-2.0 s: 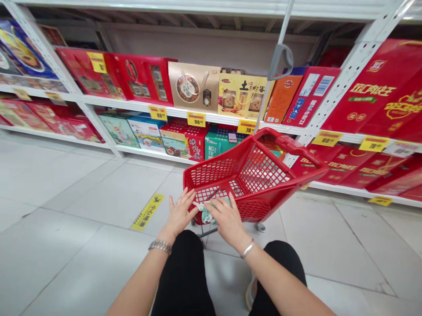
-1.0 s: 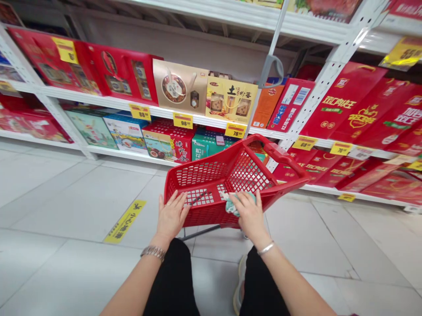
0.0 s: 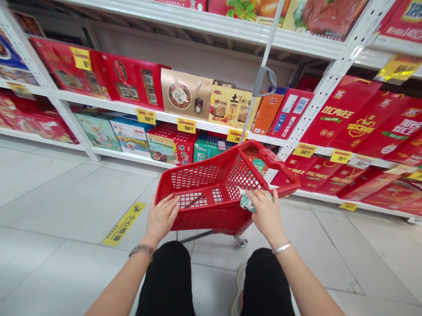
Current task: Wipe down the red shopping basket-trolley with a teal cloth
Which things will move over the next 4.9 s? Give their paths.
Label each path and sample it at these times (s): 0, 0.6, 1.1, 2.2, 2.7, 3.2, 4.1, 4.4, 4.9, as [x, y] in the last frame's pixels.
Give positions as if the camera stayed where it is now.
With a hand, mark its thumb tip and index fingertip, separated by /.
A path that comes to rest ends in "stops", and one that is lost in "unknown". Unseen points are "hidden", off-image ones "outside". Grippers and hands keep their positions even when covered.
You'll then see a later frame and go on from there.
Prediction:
red shopping basket-trolley: [216, 193] [207, 193] [200, 196] [194, 196] [195, 190] [205, 189] [202, 187] [206, 183] [202, 186]
teal and white cloth: [247, 201] [224, 214] [259, 219] [255, 224] [265, 217] [210, 257] [247, 204] [193, 229] [258, 196]
left hand: [176, 207]/[181, 200] [180, 198]/[184, 192] [194, 201]/[199, 199] [181, 200]/[186, 201] [180, 197]/[186, 196] [175, 194]/[182, 178] [167, 203]/[178, 188] [167, 211]/[177, 194] [164, 213]/[175, 196]
right hand: [259, 209]/[245, 194] [235, 219]/[223, 206] [279, 231]/[255, 207] [279, 231]/[244, 211] [275, 221]/[253, 210] [229, 256]/[200, 239] [262, 216]/[242, 191] [202, 234]/[183, 213] [269, 203]/[250, 189]

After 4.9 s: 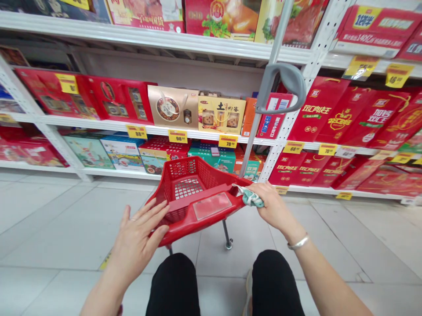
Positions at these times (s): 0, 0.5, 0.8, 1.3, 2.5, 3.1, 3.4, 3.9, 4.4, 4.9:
red shopping basket-trolley: [196, 195] [182, 197] [174, 203] [181, 199] [201, 201] [203, 203] [202, 199] [198, 197] [184, 198] [184, 194]
teal and white cloth: [252, 197] [223, 234] [205, 280] [195, 230] [189, 218] [237, 214] [233, 215] [205, 213] [249, 211] [190, 212]
left hand: [160, 227]/[171, 208] [104, 208]/[113, 191] [164, 244]/[168, 208] [173, 268]/[159, 218] [158, 208]/[144, 191] [139, 216]/[139, 197] [196, 228]/[197, 212] [194, 214]/[192, 200] [179, 212]/[177, 198] [174, 211]/[172, 200]
right hand: [262, 203]/[243, 192] [236, 240]/[212, 223] [219, 272]/[189, 262] [206, 234]/[183, 222] [204, 225]/[185, 208] [247, 221]/[233, 209] [242, 223]/[231, 209] [218, 220]/[204, 204] [258, 221]/[246, 206] [196, 216]/[187, 208]

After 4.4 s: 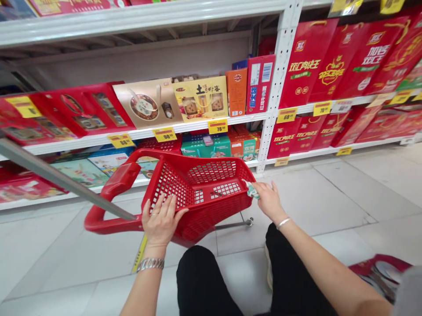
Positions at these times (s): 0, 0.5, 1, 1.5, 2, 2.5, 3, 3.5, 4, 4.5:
red shopping basket-trolley: [185, 195] [184, 191] [173, 198] [165, 198] [166, 198] [178, 199] [192, 194] [204, 191] [205, 190] [200, 191]
teal and white cloth: [253, 190] [194, 207] [239, 195] [220, 238] [223, 212] [229, 231] [217, 248] [214, 238] [237, 242] [216, 254]
left hand: [183, 209]/[178, 197] [178, 210]/[173, 200] [173, 222]/[169, 209] [193, 227]/[191, 213] [198, 221]/[201, 218] [197, 229]/[200, 223] [202, 233]/[200, 221] [197, 223]/[198, 212] [191, 225]/[193, 216] [198, 230]/[191, 216]
right hand: [263, 197]/[248, 186] [202, 209]/[190, 203] [250, 199]/[237, 195] [232, 240]/[214, 231] [233, 214]/[218, 212] [238, 231]/[223, 227] [229, 249]/[209, 238] [226, 237]/[207, 231] [247, 239]/[228, 237] [225, 253]/[210, 246]

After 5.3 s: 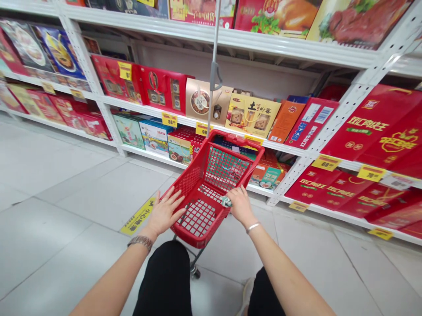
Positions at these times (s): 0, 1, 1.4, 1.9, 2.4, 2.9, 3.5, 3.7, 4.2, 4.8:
red shopping basket-trolley: [211, 189] [239, 204] [249, 210] [246, 211] [243, 207] [235, 200] [224, 201] [220, 201] [213, 204] [212, 200]
teal and white cloth: [226, 201] [218, 233] [216, 239] [301, 223] [223, 233] [269, 216] [263, 228] [305, 223] [237, 229] [290, 230]
left hand: [184, 210]/[185, 199] [191, 213]/[189, 203] [196, 207]/[195, 197] [200, 206]/[199, 196] [195, 205]/[195, 196] [195, 196]/[195, 188] [196, 202]/[197, 199] [194, 204]/[195, 204] [186, 205]/[189, 205] [182, 195]/[186, 195]
right hand: [234, 204]/[225, 202] [228, 239]/[216, 228] [226, 240]/[214, 229] [317, 238]/[298, 217] [232, 237]/[220, 224] [279, 223]/[267, 214] [278, 239]/[260, 215] [322, 236]/[301, 211] [249, 236]/[232, 219] [302, 237]/[279, 222]

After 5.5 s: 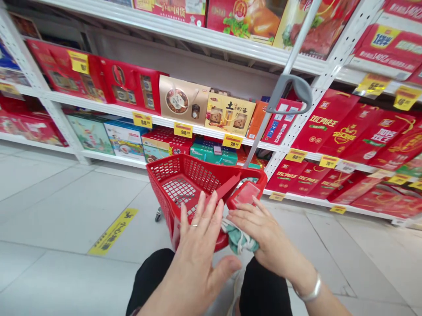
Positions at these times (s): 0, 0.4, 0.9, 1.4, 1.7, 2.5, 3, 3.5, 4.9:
red shopping basket-trolley: [198, 193] [202, 187] [195, 186] [186, 185] [182, 187] [177, 191] [178, 193] [185, 193] [169, 193]
teal and white cloth: [240, 238] [243, 204] [234, 206] [199, 227] [213, 211] [220, 205] [225, 228] [170, 242] [173, 283]
left hand: [237, 265]/[224, 208] [222, 217]/[219, 197] [180, 223]/[190, 210] [162, 226]/[177, 216] [157, 231]/[173, 218] [130, 216]/[142, 204] [153, 211]/[162, 191] [158, 217]/[169, 196] [159, 240]/[168, 203]
right hand: [258, 240]/[225, 221] [256, 213]/[235, 192] [248, 212]/[226, 190] [217, 225]/[189, 209] [230, 216]/[202, 197] [231, 214]/[215, 194] [238, 234]/[215, 212] [192, 238]/[173, 220] [178, 279]/[158, 264]

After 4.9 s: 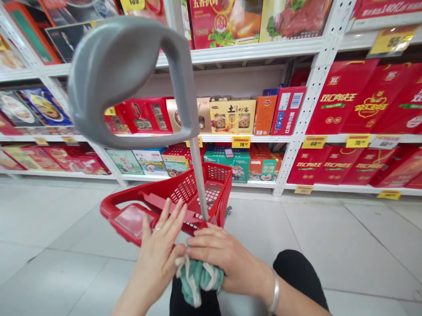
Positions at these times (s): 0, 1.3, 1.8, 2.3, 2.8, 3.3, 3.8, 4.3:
red shopping basket-trolley: [185, 200] [197, 209] [214, 206] [226, 204] [223, 206] [222, 201] [211, 199] [205, 200]
teal and white cloth: [198, 276] [216, 208] [230, 214] [190, 222] [270, 221] [193, 219] [257, 207] [208, 218]
left hand: [183, 241]/[185, 209] [158, 244]/[150, 208] [184, 225]/[164, 196] [180, 216]/[169, 188] [176, 209]/[169, 189] [172, 209]/[170, 191] [164, 203]/[162, 187] [150, 199]/[147, 185]
right hand: [202, 273]/[183, 260] [224, 212]/[211, 207] [240, 223]/[226, 204] [198, 227]/[191, 215] [283, 227]/[266, 213] [207, 224]/[193, 211] [267, 213]/[254, 205] [221, 226]/[209, 212]

